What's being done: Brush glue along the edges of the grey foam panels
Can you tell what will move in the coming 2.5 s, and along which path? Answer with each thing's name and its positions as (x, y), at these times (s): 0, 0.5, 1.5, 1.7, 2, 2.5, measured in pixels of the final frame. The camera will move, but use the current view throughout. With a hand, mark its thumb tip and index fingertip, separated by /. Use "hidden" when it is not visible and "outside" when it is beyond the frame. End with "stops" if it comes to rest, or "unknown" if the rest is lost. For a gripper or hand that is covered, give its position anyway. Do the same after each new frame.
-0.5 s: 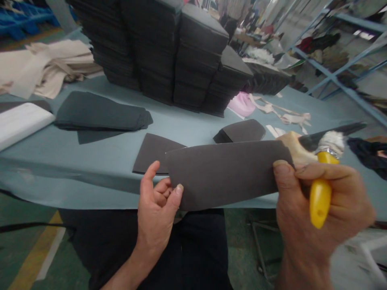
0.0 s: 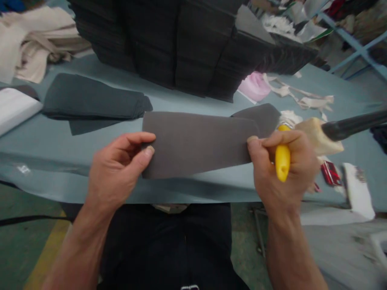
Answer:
grey foam panel: (198, 143) (183, 132) (175, 144) stops
yellow-handled glue brush: (284, 145) (245, 134) (225, 140) stops
left hand: (156, 149)/(153, 140) (152, 129)/(145, 120) (146, 137)/(143, 135) (146, 137)/(146, 136) (147, 137)/(148, 138) (152, 142)/(148, 138)
right hand: (249, 138)/(261, 148) (220, 137)/(231, 143) (205, 147)/(214, 150) (205, 149)/(214, 151) stops

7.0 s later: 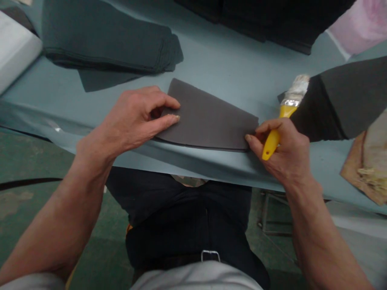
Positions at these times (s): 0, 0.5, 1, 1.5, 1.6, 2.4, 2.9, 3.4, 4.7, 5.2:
yellow-handled glue brush: (284, 118) (283, 118) (284, 117) (284, 118) (283, 118) (284, 120) (294, 120) (215, 110) (242, 125) (241, 123)
left hand: (178, 117)/(179, 110) (173, 114)/(182, 108) (170, 113)/(183, 109) (170, 117)/(184, 111) (169, 117)/(184, 111) (172, 118)/(183, 110) (171, 118)/(178, 108) (166, 118)/(175, 107) (180, 123)/(175, 113) (193, 127)/(193, 99)
right hand: (246, 138)/(255, 134) (246, 138)/(256, 134) (246, 138)/(256, 133) (246, 138)/(256, 135) (246, 138)/(257, 135) (246, 138)/(255, 138) (251, 133)/(257, 137) (194, 128)/(195, 119) (222, 133)/(222, 134) (220, 134)/(222, 133)

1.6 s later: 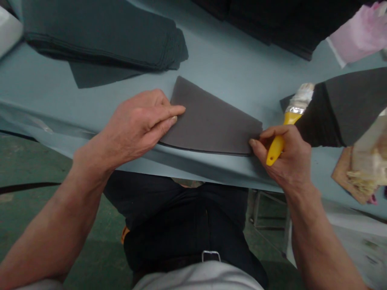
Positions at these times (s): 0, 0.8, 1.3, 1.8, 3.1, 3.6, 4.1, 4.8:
grey foam panel: (210, 122) (207, 121) (209, 123) (200, 119) (211, 126) stops
yellow-handled glue brush: (288, 124) (289, 127) (301, 127) (220, 113) (247, 129) (246, 128) (246, 124) (248, 133)
left hand: (175, 120)/(188, 113) (177, 121)/(188, 112) (176, 120)/(182, 110) (170, 121)/(179, 108) (185, 126)/(179, 114) (197, 131)/(197, 100) (206, 140)/(213, 111) (197, 134)/(212, 112)
right hand: (250, 142)/(261, 140) (250, 142)/(259, 143) (256, 138)/(264, 143) (199, 131)/(200, 122) (226, 136)/(227, 138) (225, 137)/(227, 137) (223, 134)/(223, 134) (234, 142)/(228, 143)

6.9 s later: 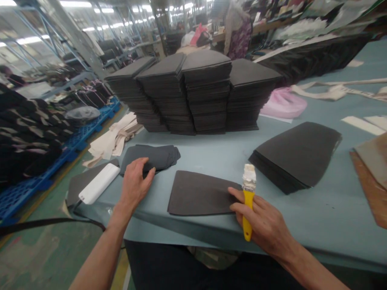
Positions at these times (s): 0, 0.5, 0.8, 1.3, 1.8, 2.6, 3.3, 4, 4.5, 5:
yellow-handled glue brush: (249, 201) (248, 201) (249, 200) (227, 196) (200, 176) (215, 178) (259, 185) stops
dark grey fabric piece: (149, 156) (148, 158) (145, 159) (138, 170) (167, 189) (176, 186) (201, 196) (201, 195) stops
left hand: (154, 168)/(150, 160) (153, 163)/(154, 162) (147, 163)/(152, 163) (149, 182)/(155, 176) (165, 193)/(164, 182) (158, 183)/(157, 182) (177, 198)/(177, 193) (181, 194)/(181, 191) (177, 190)/(182, 186) (178, 191)/(183, 187)
right hand: (240, 207)/(233, 209) (239, 207)/(233, 210) (238, 206)/(232, 210) (205, 205)/(205, 207) (186, 183)/(189, 185) (200, 186)/(203, 188) (239, 196)/(245, 198) (241, 196)/(248, 198) stops

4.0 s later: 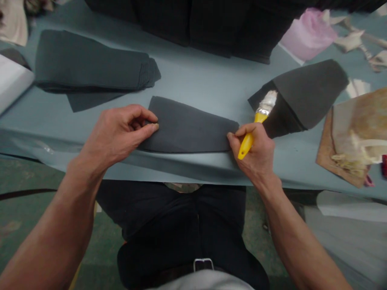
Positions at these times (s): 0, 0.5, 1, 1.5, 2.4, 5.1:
yellow-handled glue brush: (256, 125) (258, 125) (256, 125) (256, 125) (258, 121) (301, 162)
dark grey fabric piece: (187, 129) (189, 128) (189, 127) (189, 127) (186, 126) (172, 116)
left hand: (158, 127)/(157, 125) (151, 121)/(158, 120) (153, 122)/(160, 120) (156, 123)/(161, 122) unknown
right hand: (230, 136)/(238, 138) (230, 134)/(239, 137) (232, 133)/(240, 137) (234, 132)/(240, 137) (232, 134)/(239, 138) (272, 166)/(278, 172)

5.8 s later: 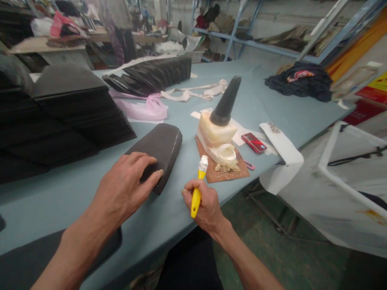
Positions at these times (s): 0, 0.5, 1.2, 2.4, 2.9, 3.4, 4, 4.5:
yellow-handled glue brush: (199, 185) (207, 173) (196, 175) (191, 175) (197, 162) (199, 146) (203, 132) (198, 135)
left hand: (161, 172)/(157, 163) (146, 165)/(157, 165) (147, 168)/(158, 164) (145, 168)/(158, 165) (145, 168)/(157, 165) (145, 169)/(156, 165) (144, 172)/(155, 166) (143, 173)/(157, 164)
right hand: (184, 190)/(186, 193) (218, 164)/(196, 171) (196, 163)/(189, 174) (194, 161)/(187, 175) (194, 152)/(188, 162) (195, 137)/(190, 146) (196, 123)/(193, 133) (192, 128)/(189, 137)

